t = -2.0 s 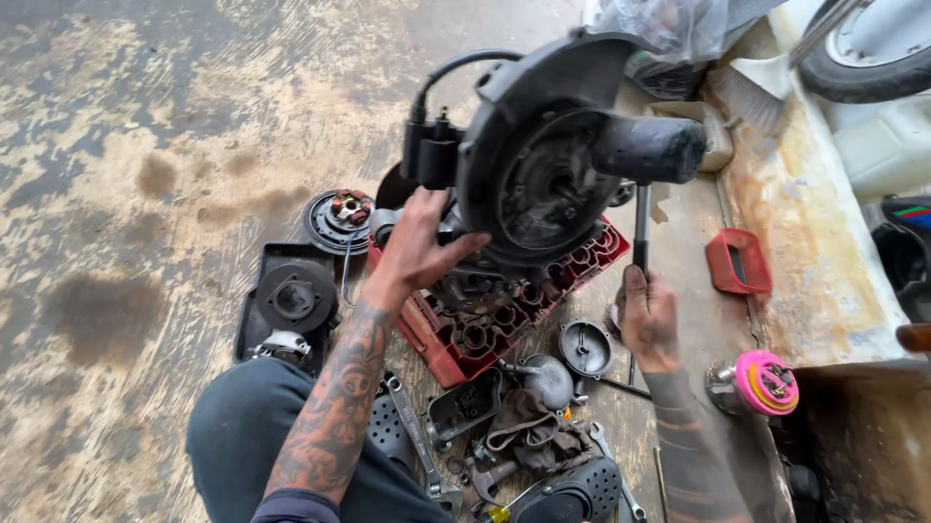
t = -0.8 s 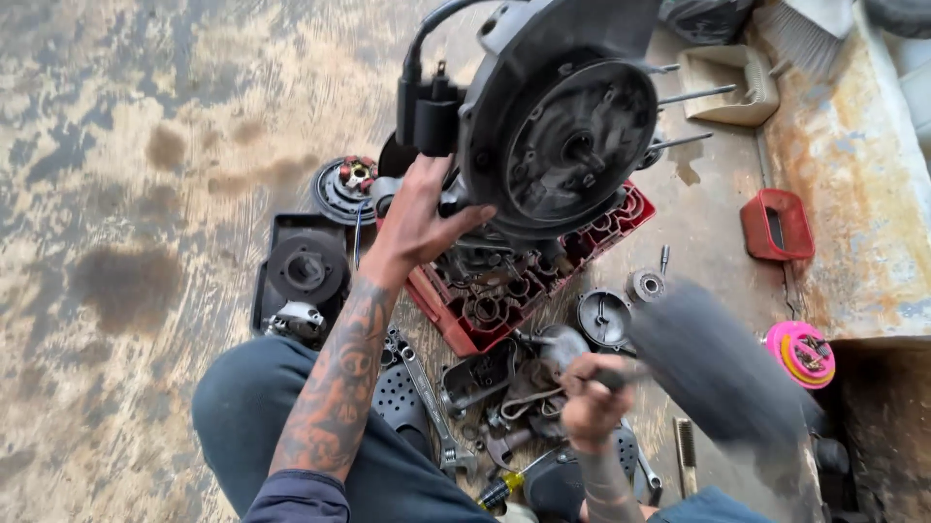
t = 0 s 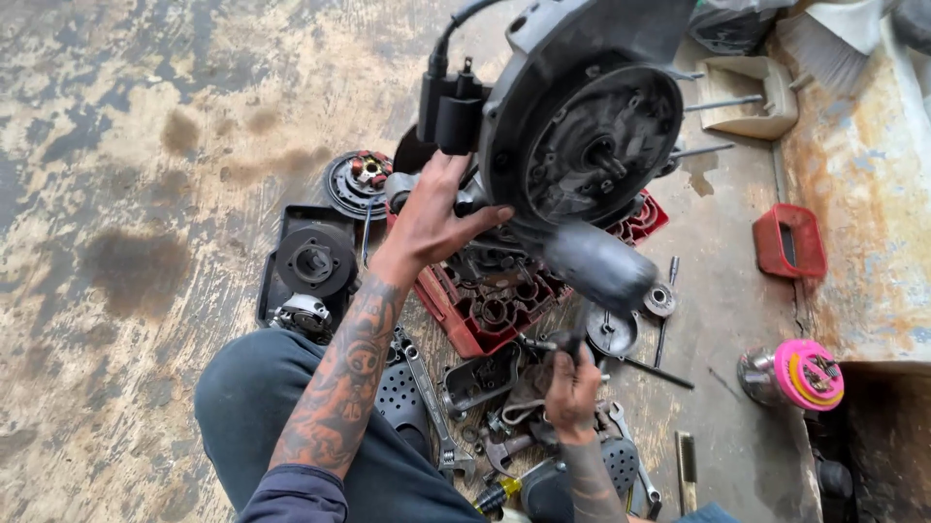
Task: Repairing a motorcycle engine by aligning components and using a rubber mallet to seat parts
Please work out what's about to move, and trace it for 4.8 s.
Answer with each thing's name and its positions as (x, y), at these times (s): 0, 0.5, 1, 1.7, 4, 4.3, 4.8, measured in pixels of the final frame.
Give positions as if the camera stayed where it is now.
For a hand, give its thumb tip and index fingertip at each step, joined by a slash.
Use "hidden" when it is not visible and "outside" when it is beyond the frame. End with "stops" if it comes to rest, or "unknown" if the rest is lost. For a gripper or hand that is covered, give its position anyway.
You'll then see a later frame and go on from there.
black rubber mallet: (598, 273) (778, 341) (732, 279) (720, 233) (629, 217) (795, 290) (868, 230)
grey metal engine crankcase with ignition coil: (553, 157) (554, 138) (539, 126) (520, 123) (542, 113) (546, 112) (547, 139)
left hand: (514, 209)/(485, 144) (435, 235)/(384, 153) (461, 246)/(380, 165) (455, 235)/(379, 167) (461, 236)/(392, 167) (477, 233)/(401, 165) (477, 251)/(405, 171)
right hand: (557, 352)/(548, 363) (647, 390)/(620, 388) (642, 351)/(613, 357) (636, 313)/(618, 323) (676, 236)/(686, 212) (734, 263)/(754, 250) (752, 298)/(730, 304)

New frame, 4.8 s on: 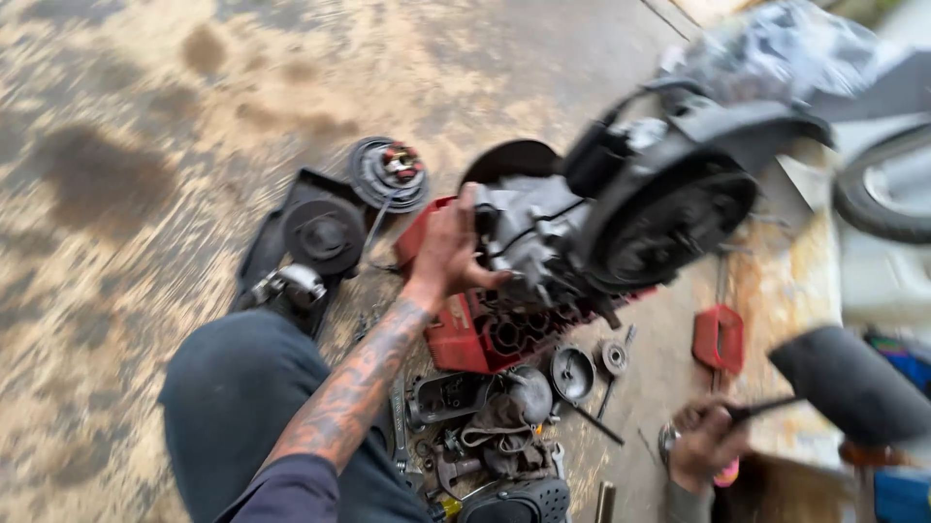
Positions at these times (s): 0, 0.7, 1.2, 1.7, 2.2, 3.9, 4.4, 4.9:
black rubber mallet: (844, 386) (897, 509) (796, 475) (788, 481) (604, 460) (781, 377) (892, 281) (807, 200)
grey metal engine crankcase with ignition coil: (618, 211) (634, 228) (637, 207) (643, 205) (644, 205) (637, 211) (631, 201) (629, 202)
left hand: (517, 285)/(475, 185) (520, 280)/(489, 174) (517, 260)/(482, 170) (518, 263)/(477, 165) stops
right hand: (734, 409)/(708, 406) (758, 426)/(719, 410) (677, 451)/(671, 433) (669, 412)/(672, 406) (570, 440)/(582, 440) (694, 412)/(702, 398) (762, 320)/(750, 310) (729, 296)/(711, 306)

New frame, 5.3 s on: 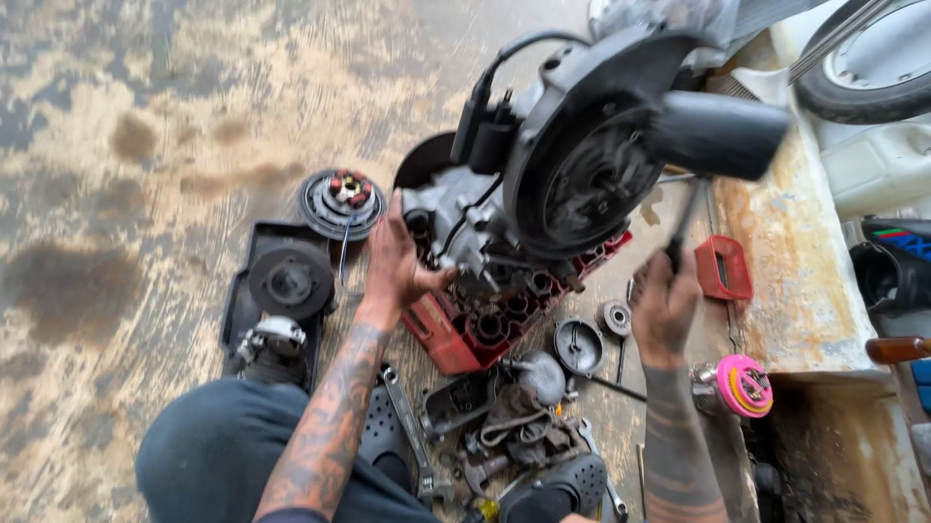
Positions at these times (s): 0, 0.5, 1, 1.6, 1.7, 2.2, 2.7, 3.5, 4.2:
black rubber mallet: (717, 139) (784, 149) (731, 145) (753, 154) (858, 177) (804, 227) (712, 256) (640, 268) (642, 264)
grey metal engine crankcase with ignition coil: (545, 171) (550, 168) (545, 172) (561, 170) (561, 166) (591, 178) stops
left hand: (468, 272)/(402, 181) (467, 281)/(403, 186) (464, 275)/(394, 184) (522, 238)/(474, 169) (520, 234)/(482, 159) (557, 249)/(534, 240) (566, 245)/(532, 196) (560, 243)/(529, 179) (557, 212)/(524, 218)
right hand: (674, 246)/(658, 265) (706, 262)/(685, 282) (670, 247)/(663, 266) (687, 260)/(670, 274) (731, 277)/(704, 285) (701, 306)/(675, 320) (649, 330)/(628, 338) (583, 341)/(569, 345) (586, 336)/(573, 346)

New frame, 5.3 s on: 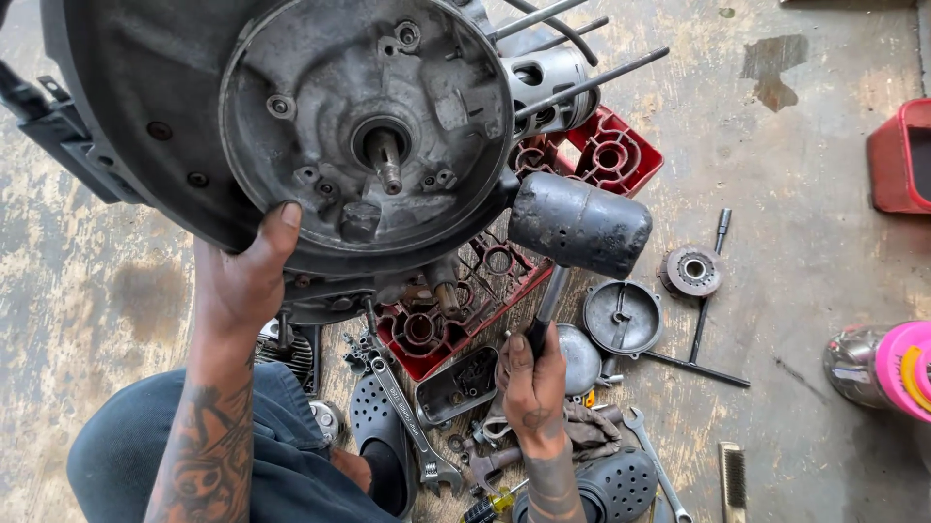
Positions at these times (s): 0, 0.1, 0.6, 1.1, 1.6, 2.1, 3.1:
black rubber mallet: (577, 228) (579, 230) (624, 217) (567, 201) (735, 331) (595, 197) (773, 305)
grey metal engine crankcase with ignition coil: (335, 138) (335, 139) (347, 149) (355, 133) (359, 141) (352, 144) (377, 114)
left hand: (288, 216)/(289, 177) (291, 215)/(284, 171) (298, 232)/(283, 192) (332, 254)/(272, 191) (340, 258)/(297, 217) (327, 259)/(312, 222) (352, 289)/(281, 245)
right hand: (511, 340)/(508, 344) (515, 338)/(510, 341) (527, 346)/(519, 347) (510, 334)/(501, 343) (565, 357)/(559, 359) (524, 312)/(521, 320) (786, 360)/(816, 364)

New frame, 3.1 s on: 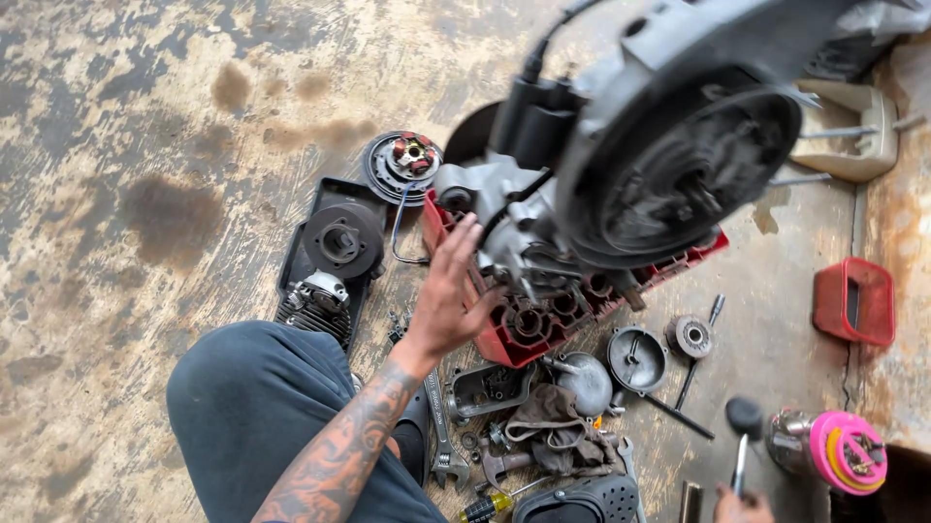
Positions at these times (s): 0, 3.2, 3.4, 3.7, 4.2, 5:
black rubber mallet: (743, 421) (489, 278) stops
grey metal engine crankcase with ignition coil: (633, 167) (522, 121) (507, 110) (507, 108) (582, 151) (667, 165)
left hand: (503, 284)/(481, 223) (488, 235)/(483, 247) (478, 214)/(480, 237) (475, 217)/(480, 232) (477, 219)/(488, 240) (630, 112)/(634, 17)

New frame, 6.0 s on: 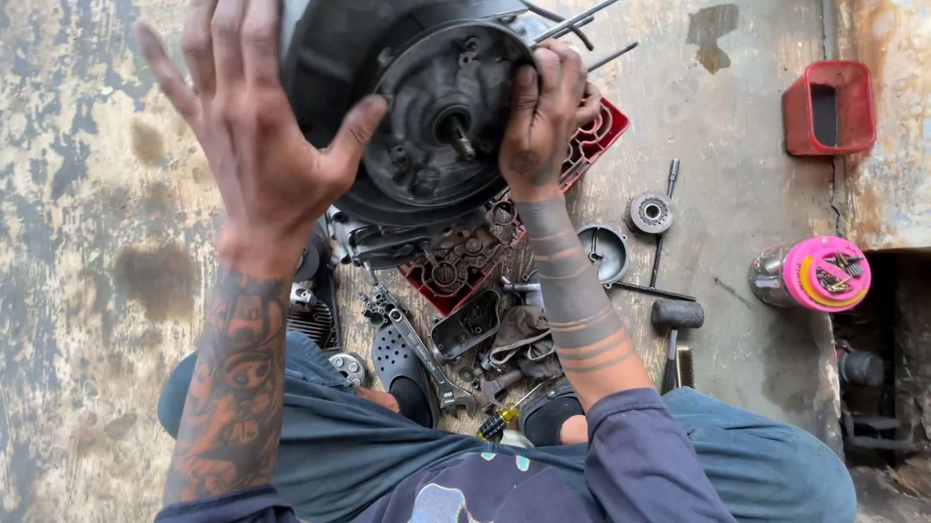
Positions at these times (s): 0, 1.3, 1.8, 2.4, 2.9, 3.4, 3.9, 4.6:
black rubber mallet: (676, 317) (669, 301) (647, 290) (738, 275) (642, 345) (681, 303) (703, 352) (641, 269)
grey metal engine crankcase with ignition coil: (422, 123) (393, 128) (357, 127) (394, 107) (393, 97) (404, 98) (397, 97) (407, 95)
left hand: (384, 83)/outside (333, 85)/(344, 15) (287, 52)/(277, 49) (329, 22)/(319, 36) (339, 36)/outside (351, 38)/outside (347, 37)/outside (356, 47)/outside
right hand: (525, 74)/(516, 55) (648, 366)/(682, 368) (641, 361)/(654, 359) (611, 334)/(616, 311) (500, 348)/(507, 327) (519, 326)/(523, 319) (531, 318)/(533, 322) (548, 297)/(554, 298)

